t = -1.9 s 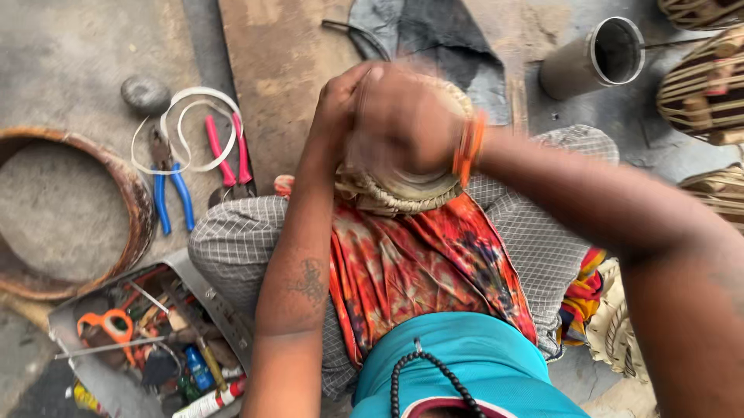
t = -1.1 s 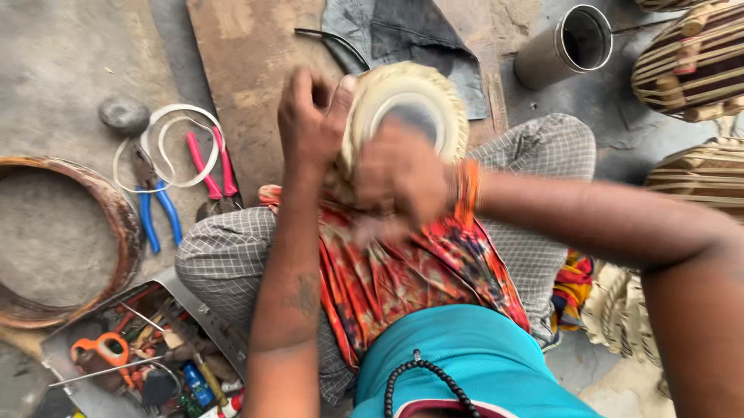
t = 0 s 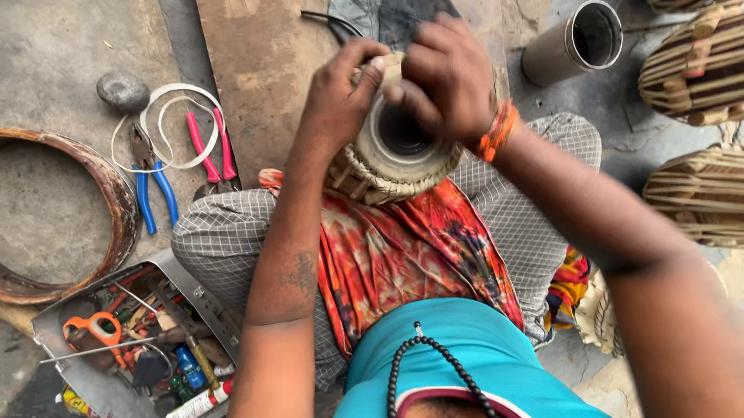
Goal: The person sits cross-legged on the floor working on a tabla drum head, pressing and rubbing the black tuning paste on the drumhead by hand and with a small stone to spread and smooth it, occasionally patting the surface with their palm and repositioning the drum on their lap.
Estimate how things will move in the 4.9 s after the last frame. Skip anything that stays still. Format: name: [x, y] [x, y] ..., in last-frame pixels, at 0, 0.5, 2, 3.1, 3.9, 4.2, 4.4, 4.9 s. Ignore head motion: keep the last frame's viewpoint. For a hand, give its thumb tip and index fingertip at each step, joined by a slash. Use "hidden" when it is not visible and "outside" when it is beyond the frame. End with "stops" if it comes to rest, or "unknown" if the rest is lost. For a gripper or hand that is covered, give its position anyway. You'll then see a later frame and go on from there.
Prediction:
small tabla drum with braided cream rim: [399, 135] [399, 118] [395, 117] [393, 134] [398, 117] [397, 116] [394, 116] [390, 132]
left hand: [382, 62]/[383, 51] [373, 61]/[385, 49] [332, 50]/[363, 55] [347, 61]/[351, 62] [346, 54]/[345, 68] [345, 56]/[340, 69] stops
right hand: [376, 153]/[406, 129] [379, 180]/[392, 147] [346, 162]/[344, 144] [341, 114]/[351, 95] [375, 169]/[393, 151] [366, 166]/[391, 145] [351, 159]/[371, 135] [341, 126]/[354, 105]

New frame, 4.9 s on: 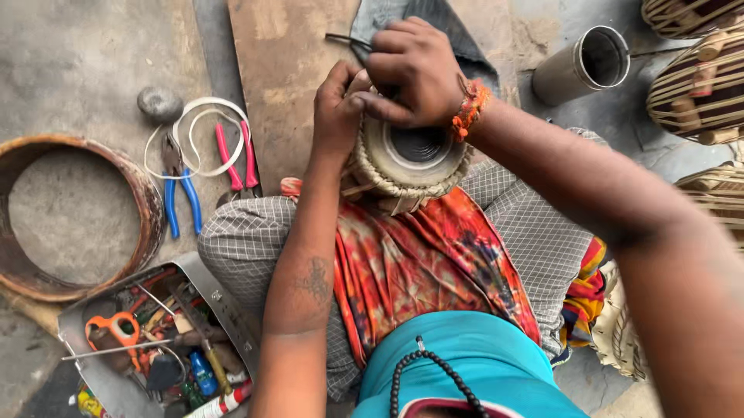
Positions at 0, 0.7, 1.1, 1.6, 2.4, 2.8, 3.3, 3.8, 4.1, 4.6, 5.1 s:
small tabla drum with braided cream rim: [407, 146] [410, 133] [413, 132] [410, 134] [406, 152] [409, 142] [408, 149] [395, 133] [385, 130] [385, 132] [391, 141]
left hand: [365, 76]/[359, 89] [362, 75]/[356, 91] [362, 77]/[354, 92] [362, 78]/[354, 95] [359, 82]/[352, 94] [359, 85]/[354, 98] [358, 81]/[353, 94] [338, 73]/[337, 84] [327, 69]/[326, 79] [320, 79]/[320, 87] [327, 87]/[329, 95]
right hand: [364, 137]/[376, 118] [390, 161]/[399, 145] [401, 185]/[412, 163] [394, 174]/[401, 156] [361, 140]/[362, 124] [361, 156]/[360, 139] [378, 137]/[382, 120] [362, 150]/[366, 133] [355, 144]/[360, 126] [346, 137]/[349, 119] [342, 105]/[347, 85]

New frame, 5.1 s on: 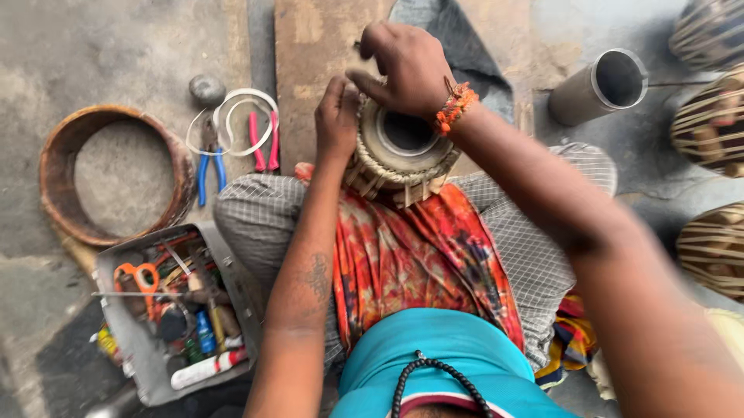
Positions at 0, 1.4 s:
small tabla drum with braided cream rim: [403, 142] [418, 142]
left hand: [349, 87]/[352, 95] [363, 97]/[364, 109]
right hand: [356, 99]/[362, 82] [370, 132]/[367, 114]

